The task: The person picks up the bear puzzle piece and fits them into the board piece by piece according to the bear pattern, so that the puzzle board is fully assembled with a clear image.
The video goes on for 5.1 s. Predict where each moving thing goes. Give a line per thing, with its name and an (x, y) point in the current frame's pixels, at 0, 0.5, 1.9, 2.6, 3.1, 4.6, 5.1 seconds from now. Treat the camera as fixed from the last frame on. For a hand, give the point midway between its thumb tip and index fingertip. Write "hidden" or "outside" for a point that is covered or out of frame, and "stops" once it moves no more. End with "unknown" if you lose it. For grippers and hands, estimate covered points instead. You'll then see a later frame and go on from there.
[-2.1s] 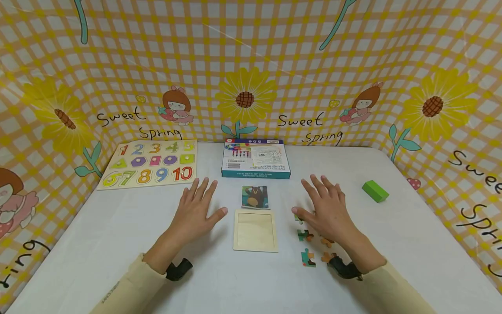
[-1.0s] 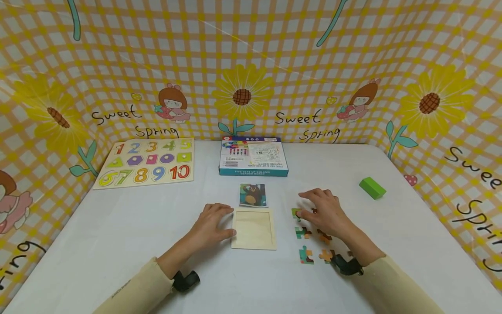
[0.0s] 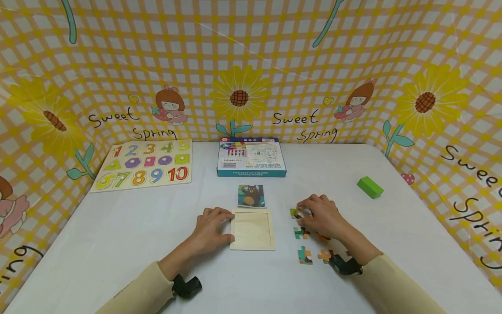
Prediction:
light green corner puzzle piece: (295, 213) (295, 213) (288, 212) (258, 216) (246, 219) (239, 217) (239, 217)
right hand: (310, 212) (312, 213) (306, 212) (276, 215) (264, 217) (257, 217) (258, 217)

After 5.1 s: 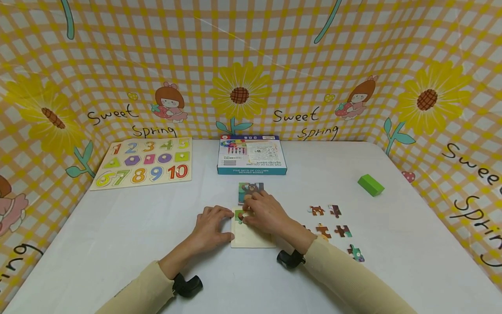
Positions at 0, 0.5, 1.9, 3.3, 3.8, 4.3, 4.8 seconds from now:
bear face puzzle piece: (316, 210) (316, 210) (317, 210) (314, 210) (298, 212) (271, 216) (256, 216)
right hand: (258, 215) (265, 212) (332, 209) (330, 208) (314, 212) (288, 217) (273, 216)

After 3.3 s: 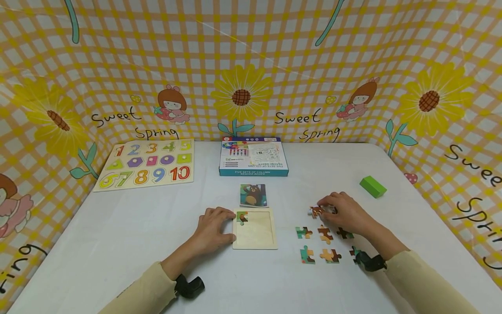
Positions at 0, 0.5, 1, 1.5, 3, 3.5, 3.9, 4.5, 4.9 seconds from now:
bear face puzzle piece: (316, 211) (300, 213) (273, 217) (257, 217) (252, 216) stops
left hand: (249, 226) (250, 225) (250, 225) (250, 225) (254, 217) (262, 215) stops
right hand: (332, 209) (315, 213) (289, 219) (275, 218) (270, 216) stops

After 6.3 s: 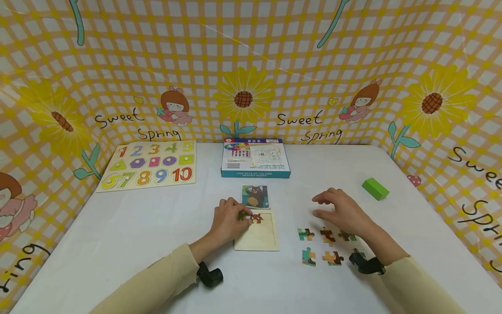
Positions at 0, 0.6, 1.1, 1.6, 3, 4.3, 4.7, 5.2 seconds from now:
dark brown and white corner puzzle piece: (338, 214) (338, 214) (338, 214) (339, 214) (304, 211) (269, 215) stops
right hand: (326, 207) (344, 205) (352, 211) (353, 213) (321, 211) (285, 216) stops

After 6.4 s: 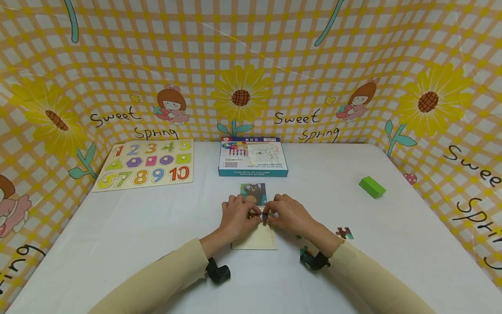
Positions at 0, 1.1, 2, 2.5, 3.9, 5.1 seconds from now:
teal and brown edge puzzle piece: (299, 236) (299, 236) (299, 236) (299, 236) (302, 232) (281, 227)
left hand: (273, 215) (264, 217) (249, 229) stops
right hand: (280, 217) (280, 217) (280, 217) (282, 215) (318, 232) (297, 226)

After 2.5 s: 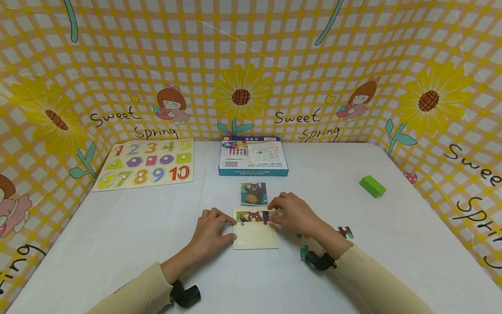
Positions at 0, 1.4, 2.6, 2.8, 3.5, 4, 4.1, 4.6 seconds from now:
teal and brown edge puzzle piece: (300, 235) (303, 232) (282, 226) (268, 226) (247, 228) (243, 227) stops
right hand: (283, 214) (318, 231) (298, 226) (286, 225) (264, 225) (260, 226) stops

